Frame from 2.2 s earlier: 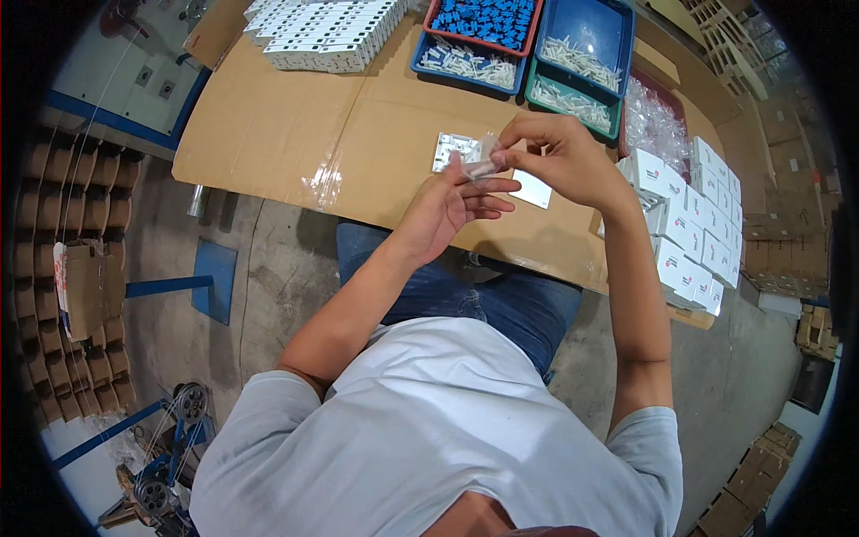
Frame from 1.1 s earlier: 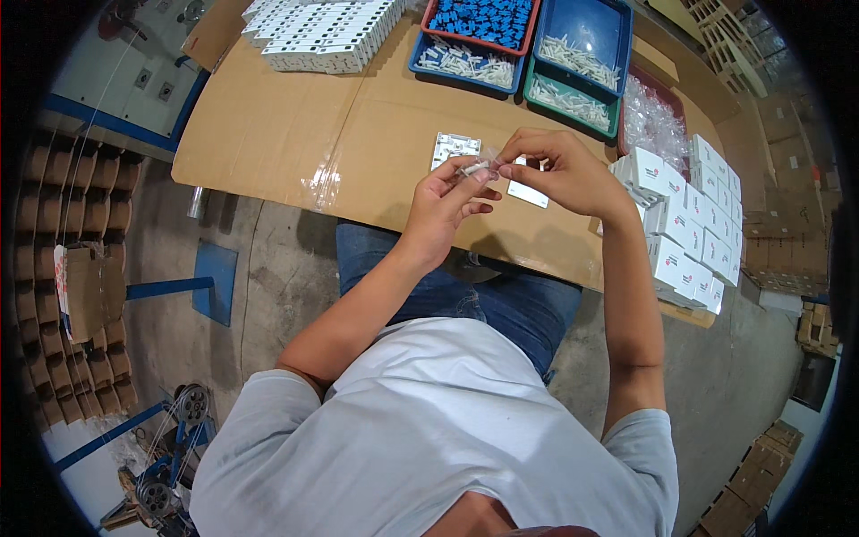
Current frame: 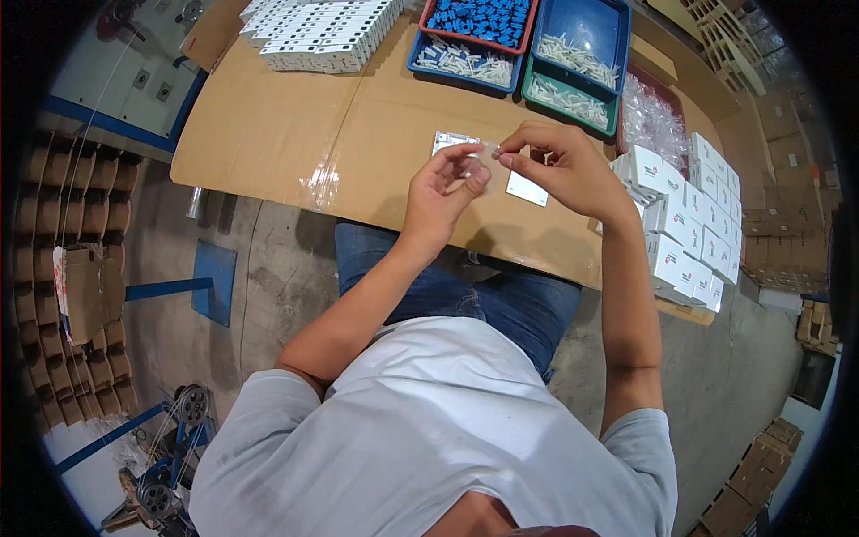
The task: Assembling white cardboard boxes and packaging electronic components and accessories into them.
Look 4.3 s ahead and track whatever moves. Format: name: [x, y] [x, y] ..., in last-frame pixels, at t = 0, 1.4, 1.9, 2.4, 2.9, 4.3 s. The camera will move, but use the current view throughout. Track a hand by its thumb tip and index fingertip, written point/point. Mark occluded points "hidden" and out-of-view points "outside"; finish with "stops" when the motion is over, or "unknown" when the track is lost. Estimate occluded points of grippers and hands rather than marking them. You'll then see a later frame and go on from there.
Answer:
small clear plastic bag of parts: [479, 162] [492, 213] [491, 214] [490, 216] [490, 216] [492, 174]
left hand: [489, 177]/[477, 146] [501, 221]/[503, 196] [499, 223]/[501, 198] [498, 225]/[501, 201] [498, 225]/[500, 200] [472, 143]/[514, 155]
right hand: [508, 162]/[505, 158] [560, 116]/[556, 108] [562, 97]/[556, 95] [550, 105]/[541, 101] [546, 111]/[540, 108] [558, 142]/[551, 133]

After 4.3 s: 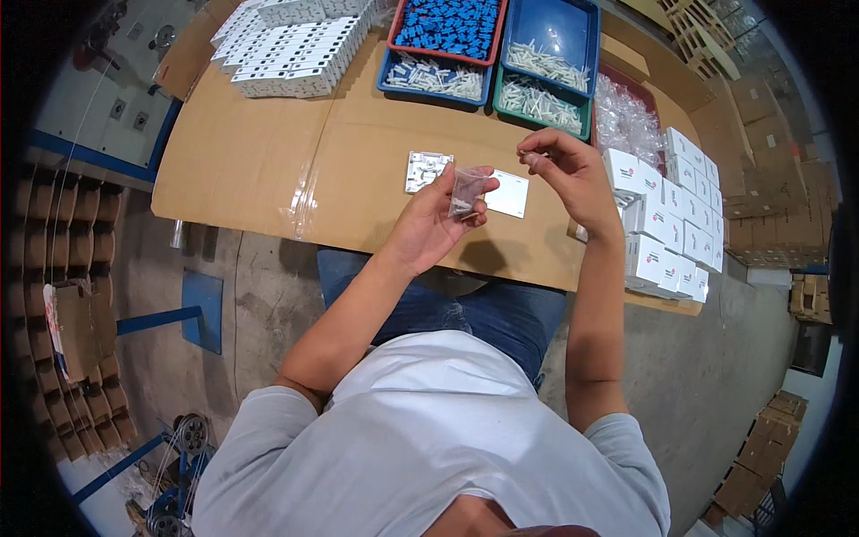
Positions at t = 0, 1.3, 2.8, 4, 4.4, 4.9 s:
small clear plastic bag of parts: [466, 193] [449, 194] [472, 233] [470, 236] [472, 222] [477, 222]
small white plastic part: [526, 157] [461, 172] hidden hidden hidden hidden
small white plastic part: hidden hidden hidden [546, 54] [551, 129] [492, 209]
left hand: [443, 165]/[486, 173] [425, 169]/[468, 167] [465, 211]/[487, 228] [467, 214]/[489, 232] [460, 199]/[485, 213] [470, 201]/[497, 209]
right hand: [530, 156]/[522, 147] [465, 164]/[469, 164] [542, 82]/[536, 76] [543, 51]/[543, 49] [560, 129]/[560, 125] [501, 205]/[499, 194]

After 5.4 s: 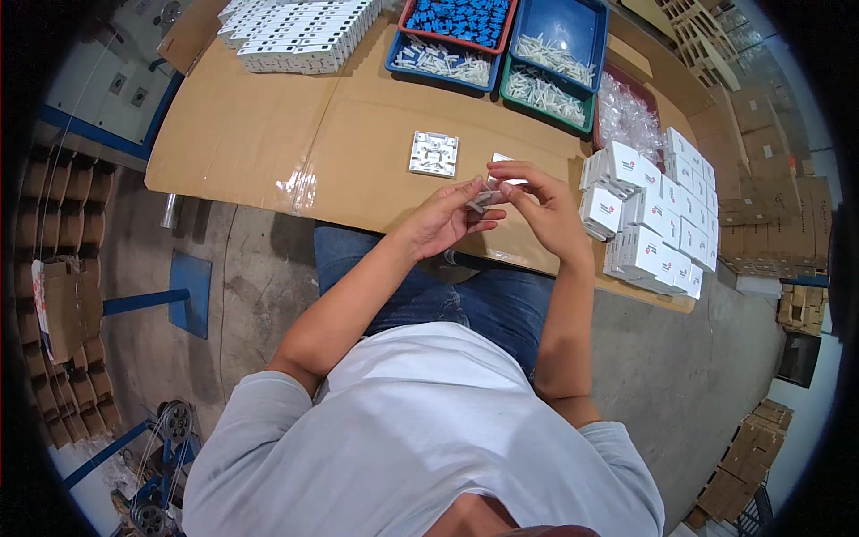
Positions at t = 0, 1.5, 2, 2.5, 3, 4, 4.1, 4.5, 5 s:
small clear plastic bag of parts: [483, 196] [474, 200] [475, 202] [471, 209] [476, 212] stops
left hand: [476, 177]/[500, 186] [470, 175]/[493, 184] [467, 177]/[488, 189] [461, 189]/[486, 202] [468, 193]/[491, 207] [470, 194]/[494, 209] stops
right hand: [506, 189]/[495, 182] [482, 199]/[481, 191] [480, 185]/[472, 186] [489, 130]/[489, 131] [462, 73]/[480, 64] [444, 67]/[456, 60] [444, 65]/[451, 58] [450, 62]/[474, 54] [484, 67]/[481, 59]

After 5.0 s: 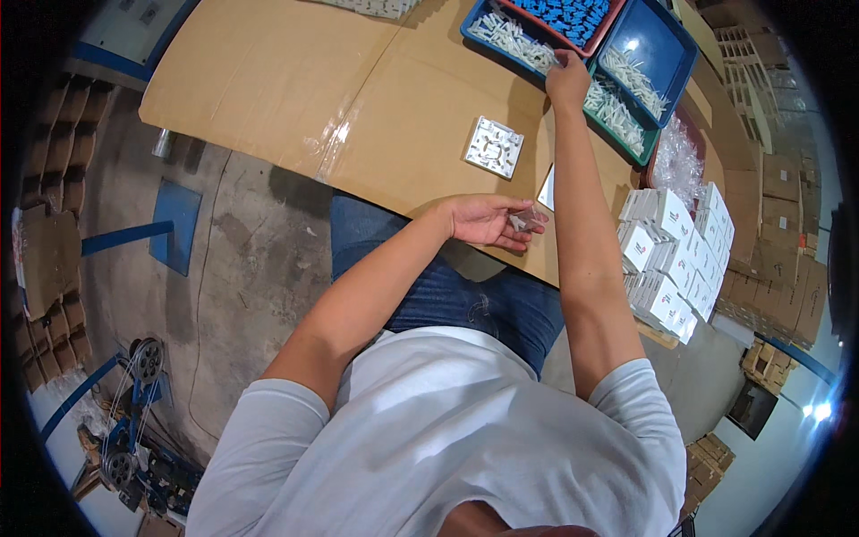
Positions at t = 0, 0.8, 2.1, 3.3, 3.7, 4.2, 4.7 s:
small clear plastic bag of parts: [525, 219] [519, 212] [547, 192] [561, 218] [569, 221] [566, 222] [562, 222]
small white plastic part: [556, 60] [573, 60] [565, 184] hidden hidden hidden hidden
left hand: [527, 200]/[543, 221] [514, 194]/[532, 216] [530, 163]/[555, 178] [558, 195]/[558, 184] [569, 204]/[570, 184] [568, 205]/[570, 194] [570, 207]/[569, 197]
right hand: [559, 61]/[558, 52] [588, 50]/[584, 45] [576, 184]/[578, 175] [589, 216]/[590, 201] [587, 224]/[586, 209] [586, 216]/[585, 210] [578, 212]/[576, 205]

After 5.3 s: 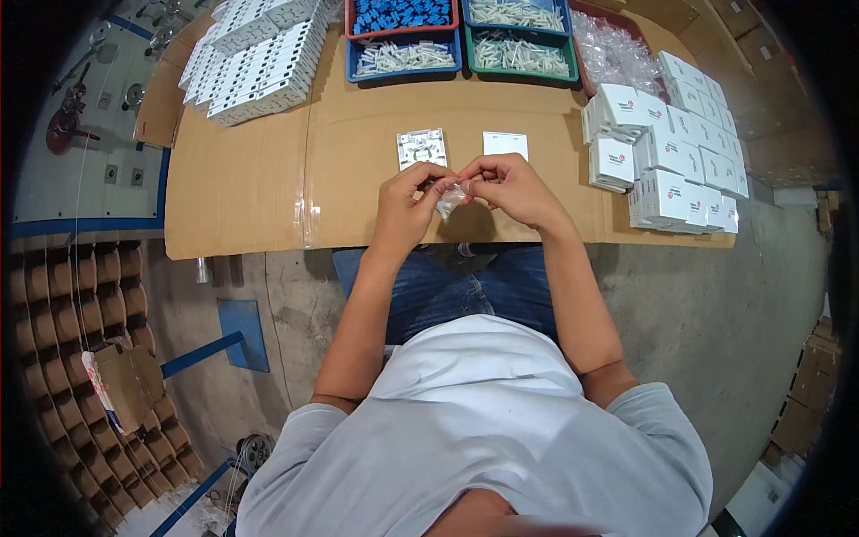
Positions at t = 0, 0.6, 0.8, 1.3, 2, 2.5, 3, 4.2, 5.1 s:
small clear plastic bag of parts: [452, 199] [443, 213] [433, 185] [419, 156] [423, 159] stops
left hand: [450, 184]/[450, 178] [437, 214]/[447, 207] [427, 191]/[432, 180] [414, 161]/[411, 152] [412, 165]/[411, 155] [416, 176]/[412, 161] [417, 176]/[416, 158] [426, 180]/[413, 151] [406, 163]/[382, 132]
right hand: [470, 186]/[461, 185] [452, 213]/[452, 210] [448, 188]/[451, 183] [438, 152]/[434, 148] [441, 158]/[441, 154] [441, 154]/[439, 153] [439, 157]/[437, 156] [457, 154]/[455, 146] [516, 153]/[524, 142]

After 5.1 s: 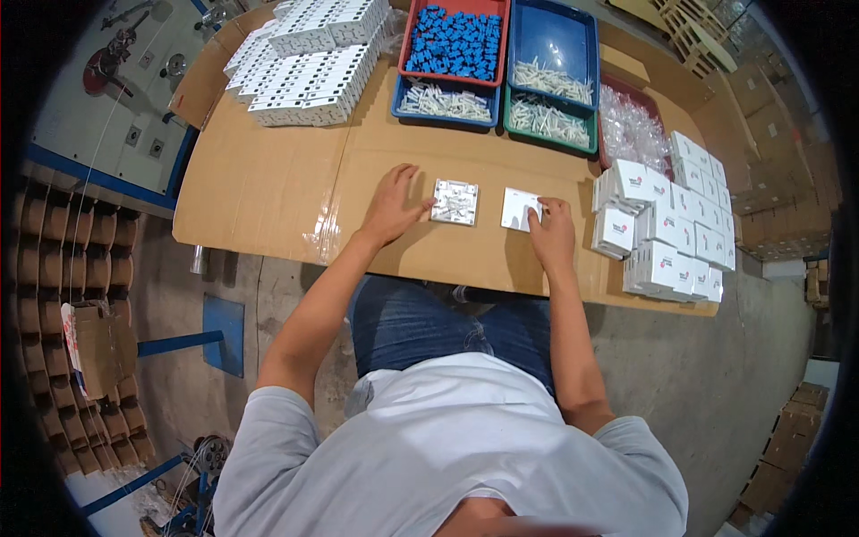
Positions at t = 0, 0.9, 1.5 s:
left hand: [432, 203]/[415, 169] [409, 180]/[394, 166] [410, 181]/[395, 165]
right hand: [532, 211]/[541, 203] [461, 70]/[470, 54] [473, 55]/[466, 39]

